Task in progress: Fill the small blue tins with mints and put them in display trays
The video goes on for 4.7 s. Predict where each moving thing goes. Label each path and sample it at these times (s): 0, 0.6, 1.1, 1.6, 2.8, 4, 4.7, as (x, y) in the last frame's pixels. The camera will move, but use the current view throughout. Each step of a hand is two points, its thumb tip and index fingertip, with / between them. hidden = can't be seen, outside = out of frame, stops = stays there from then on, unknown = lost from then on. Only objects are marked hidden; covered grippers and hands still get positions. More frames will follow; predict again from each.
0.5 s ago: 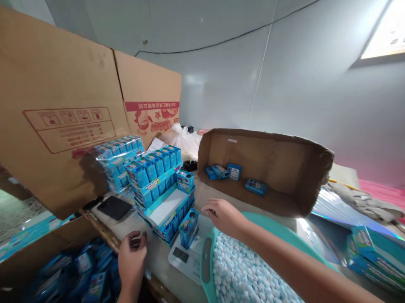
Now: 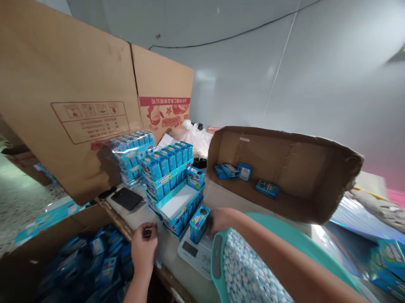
small blue mint tin: (199, 224) (199, 224) (199, 224) (199, 224) (205, 215) stops
right hand: (212, 240)/(209, 233) (213, 234)/(207, 227) (209, 203)/(206, 206) (207, 205)/(202, 205) (207, 220)/(211, 208) (248, 248)/(252, 255) (216, 207)/(218, 211)

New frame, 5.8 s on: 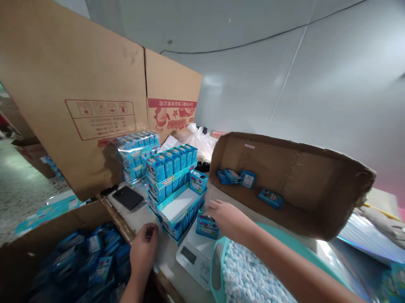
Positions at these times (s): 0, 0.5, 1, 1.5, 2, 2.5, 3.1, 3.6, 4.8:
left hand: (157, 228)/(157, 229) (157, 228)/(157, 228) (156, 226)/(155, 226) outside outside (258, 281)/(268, 283) (238, 244)/(244, 246) (222, 215)/(222, 214) (250, 255)/(253, 245)
right hand: (217, 219)/(207, 219) (238, 244)/(233, 245) (253, 286)/(246, 279) (266, 274)/(261, 276) (264, 267)/(256, 260) (262, 269)/(254, 258) (264, 271)/(256, 258) stops

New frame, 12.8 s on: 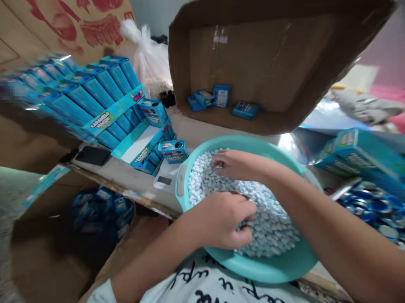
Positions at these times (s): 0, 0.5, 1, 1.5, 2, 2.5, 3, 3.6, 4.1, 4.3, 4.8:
left hand: (246, 234)/(244, 230) (244, 226)/(247, 222) (247, 225)/(248, 221) (244, 228)/(246, 229) (242, 230)/(245, 230) (197, 169)/(201, 168) (177, 148)/(180, 147) (221, 196)/(226, 188) (220, 196)/(222, 187) (220, 196)/(222, 186) (217, 193)/(220, 194)
right hand: (216, 173)/(213, 173) (217, 176)/(212, 173) (218, 181)/(215, 176) (218, 178)/(217, 176) (219, 177)/(219, 177) (220, 178)/(220, 177) (223, 178)/(220, 175) (221, 180)/(219, 178) (223, 182)/(221, 181) (223, 181)/(221, 180) (227, 180)/(223, 178)

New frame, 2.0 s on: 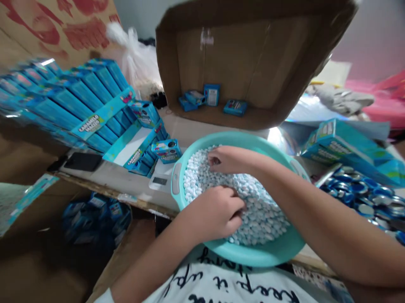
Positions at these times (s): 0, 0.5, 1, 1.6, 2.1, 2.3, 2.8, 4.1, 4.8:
left hand: (237, 219)/(239, 218) (190, 164)/(194, 162) (170, 145)/(173, 144) (215, 189)/(220, 180) (215, 189)/(216, 180) (214, 189)/(216, 179) (212, 186)/(214, 187) (208, 188)/(211, 189) (212, 187)/(216, 185)
right hand: (213, 171)/(213, 171) (214, 172)/(214, 171) (216, 172)/(214, 170) (215, 174)/(213, 172) (217, 175)/(215, 175) (217, 175)/(215, 174) (220, 174)/(217, 172) stops

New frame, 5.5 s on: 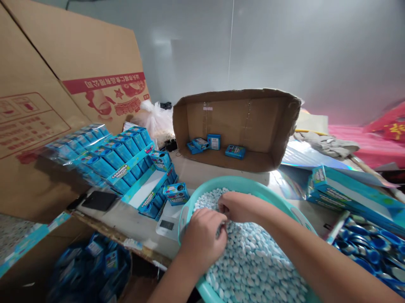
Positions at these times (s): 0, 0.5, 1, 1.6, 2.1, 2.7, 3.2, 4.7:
small blue mint tin: (176, 194) (176, 194) (176, 194) (176, 194) (176, 194) (179, 190) (174, 197) (149, 161)
left hand: (222, 230)/(230, 227) (178, 184)/(177, 183) (172, 186)/(172, 179) (225, 246)/(224, 239) (218, 246)/(223, 245) (186, 187)/(181, 181) (181, 196)/(175, 185) (159, 162)/(150, 157)
right hand: (229, 218)/(225, 222) (231, 217)/(225, 220) (231, 217)/(226, 220) (229, 226)/(224, 223) (220, 202)/(218, 199) (211, 212)/(213, 204) (215, 207)/(218, 208) (225, 210)/(221, 205)

